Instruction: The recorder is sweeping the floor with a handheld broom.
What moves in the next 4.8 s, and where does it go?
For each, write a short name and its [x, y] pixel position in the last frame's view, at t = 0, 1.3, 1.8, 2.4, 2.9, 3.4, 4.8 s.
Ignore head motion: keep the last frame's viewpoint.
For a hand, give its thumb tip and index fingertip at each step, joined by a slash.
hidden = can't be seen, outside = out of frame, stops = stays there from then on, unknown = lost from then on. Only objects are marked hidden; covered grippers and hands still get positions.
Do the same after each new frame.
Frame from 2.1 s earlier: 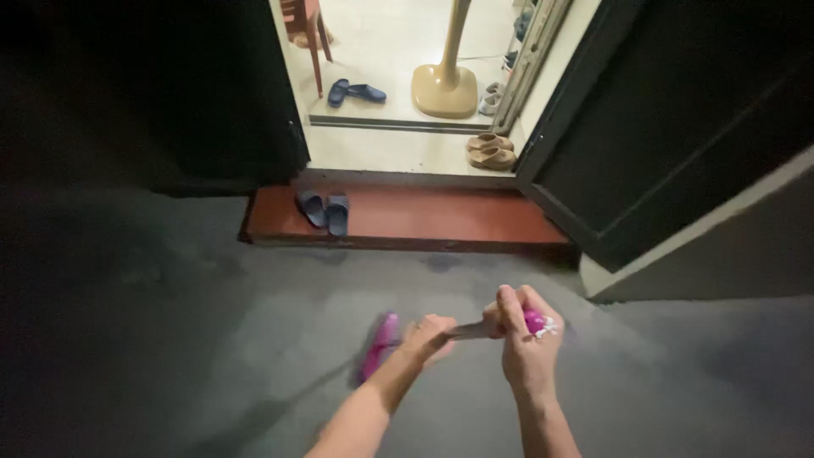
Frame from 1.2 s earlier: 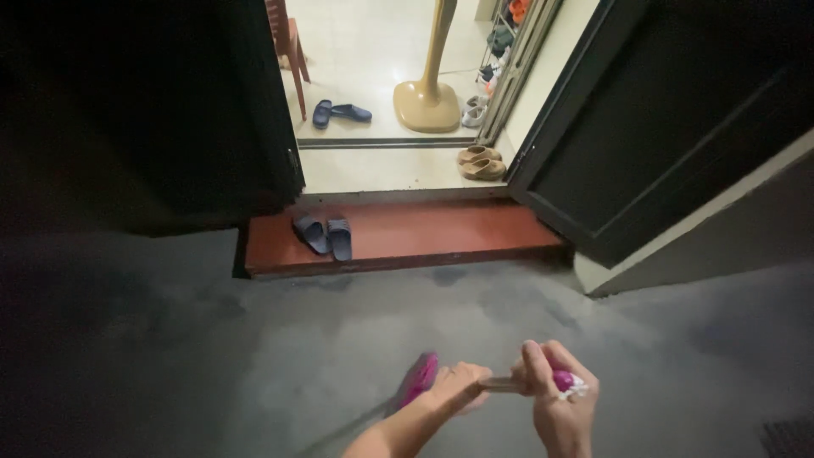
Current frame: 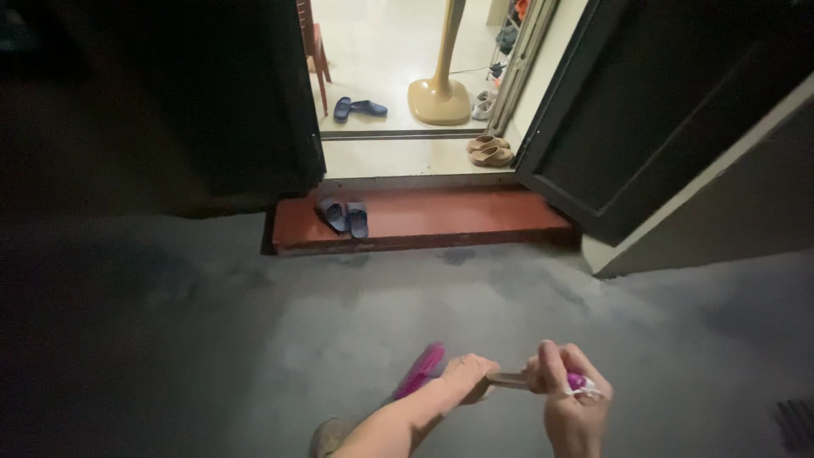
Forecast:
pink broom with metal handle: [481, 377] [397, 323] [295, 299] [372, 308] [314, 349] [366, 329] [472, 353]
left hand: [490, 385]/[493, 379] [424, 346]/[432, 341] [319, 325]/[326, 320] [406, 330]/[417, 329] [360, 370]/[349, 376] [406, 363]/[405, 355] [480, 369]/[480, 371]
right hand: [546, 350]/[539, 372] [456, 310]/[433, 324] [340, 301]/[333, 314] [432, 281]/[414, 307] [374, 311]/[373, 330] [427, 298]/[414, 339] [563, 312]/[572, 342]

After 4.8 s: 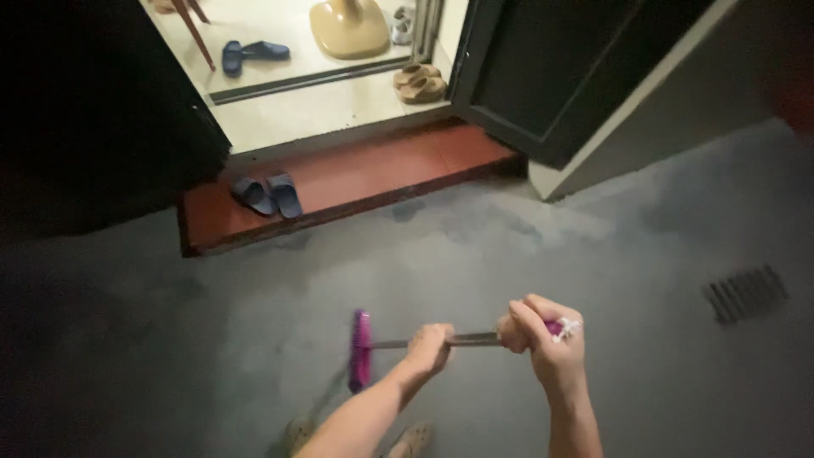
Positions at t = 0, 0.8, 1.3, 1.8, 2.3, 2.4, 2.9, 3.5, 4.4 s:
pink broom with metal handle: [432, 341] [332, 285] [302, 260] [384, 271] [401, 308] [430, 310] [480, 353] [515, 300] [517, 239]
left hand: [446, 338]/[447, 340] [352, 299]/[359, 295] [334, 280]/[335, 277] [428, 300]/[425, 294] [422, 327]/[423, 325] [448, 324]/[454, 320] [503, 358]/[501, 356] [525, 310]/[520, 305] [528, 257]/[525, 256]
right hand: [520, 303]/[533, 337] [421, 243]/[413, 259] [367, 238]/[354, 255] [493, 228]/[470, 271] [485, 288]/[470, 316] [511, 292]/[497, 326] [652, 307]/[649, 336] [587, 279]/[581, 301] [567, 194]/[566, 215]

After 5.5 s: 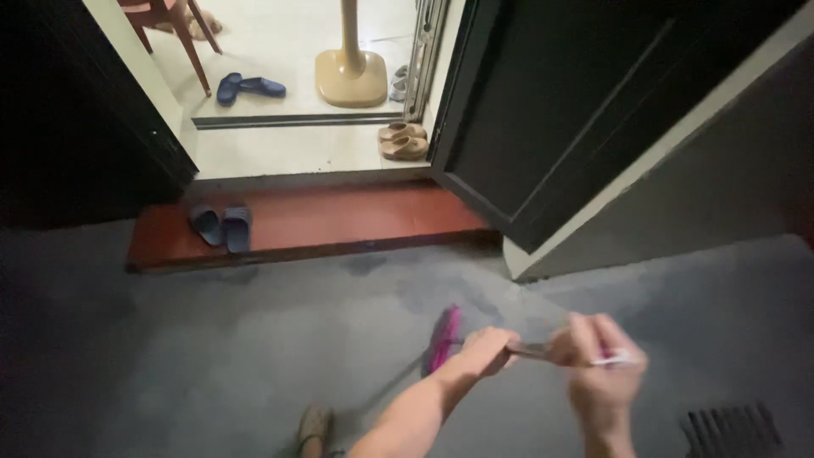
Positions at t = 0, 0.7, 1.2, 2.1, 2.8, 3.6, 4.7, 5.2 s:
pink broom with metal handle: [502, 346] [517, 377] [490, 370] [451, 354] [365, 326] [271, 310] [305, 349] [407, 370]
left hand: [511, 350]/[511, 348] [534, 387]/[529, 384] [513, 376]/[511, 370] [485, 357]/[476, 348] [395, 327]/[399, 326] [315, 304]/[306, 315] [354, 346]/[349, 354] [450, 390]/[445, 388]
right hand: [580, 324]/[568, 342] [581, 340]/[579, 369] [634, 332]/[633, 363] [561, 293]/[555, 322] [434, 291]/[420, 319] [343, 289]/[334, 311] [400, 305]/[400, 336] [453, 331]/[442, 377]

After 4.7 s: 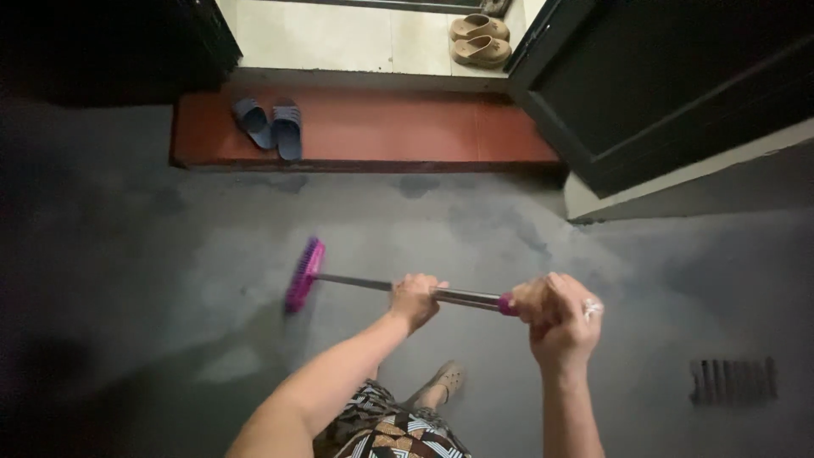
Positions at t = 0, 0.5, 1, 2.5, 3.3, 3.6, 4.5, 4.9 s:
pink broom with metal handle: [413, 291] [531, 334] [396, 277] [559, 369] outside outside outside outside
left hand: [443, 285]/[435, 291] [545, 345]/[538, 340] [421, 275]/[419, 277] [560, 348]/[552, 352] [459, 413]/[462, 409] [555, 422]/[543, 423] [392, 443]/[396, 443] outside
right hand: [564, 283]/[561, 316] [671, 342]/[643, 384] [521, 281]/[514, 302] [756, 426]/[727, 457] outside outside outside outside

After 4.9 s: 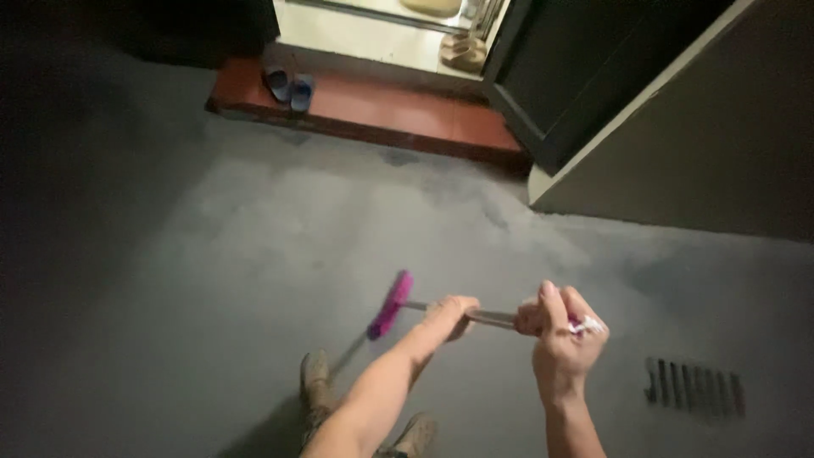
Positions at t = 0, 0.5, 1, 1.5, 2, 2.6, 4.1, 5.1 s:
pink broom with metal handle: [458, 313] [388, 362] [466, 366] [395, 380] [447, 348] [346, 390] [488, 362] [590, 395]
left hand: [475, 306]/[470, 322] [403, 356]/[403, 353] [481, 358]/[480, 365] [423, 371]/[423, 376] [471, 338]/[472, 341] [371, 386]/[380, 379] [489, 351]/[492, 356] [588, 378]/[588, 383]
right hand: [547, 286]/[540, 317] [507, 305]/[511, 330] [554, 342]/[547, 369] [543, 357]/[536, 389] [485, 327]/[499, 369] [468, 351]/[469, 375] [591, 349]/[581, 376] [650, 409]/[654, 437]

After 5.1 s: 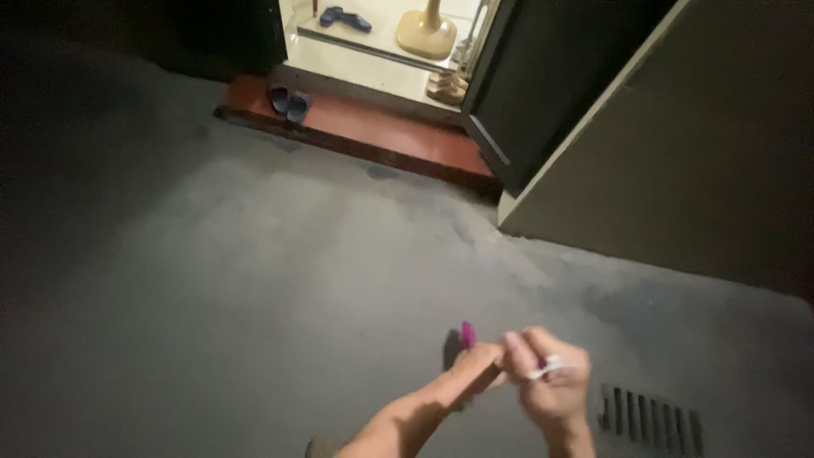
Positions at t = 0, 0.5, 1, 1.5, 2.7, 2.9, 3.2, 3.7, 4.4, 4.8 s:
pink broom with metal handle: [493, 360] [355, 324] [471, 359] [347, 364] [329, 355] [384, 357] [397, 360] [311, 365] [298, 344] [171, 349]
left hand: [509, 364]/[510, 370] [381, 329]/[382, 331] [489, 373]/[494, 366] [380, 359]/[374, 364] [356, 357]/[358, 356] [418, 346]/[414, 365] [430, 358]/[428, 364] [338, 359]/[343, 356] [344, 346]/[345, 342] [223, 350]/[231, 347]
right hand: [512, 339]/[516, 367] [471, 310]/[467, 331] [536, 330]/[522, 351] [460, 337]/[460, 353] [426, 316]/[428, 337] [475, 321]/[466, 341] [504, 316]/[496, 344] [391, 316]/[387, 340] [398, 292]/[389, 309] [227, 301]/[226, 321]

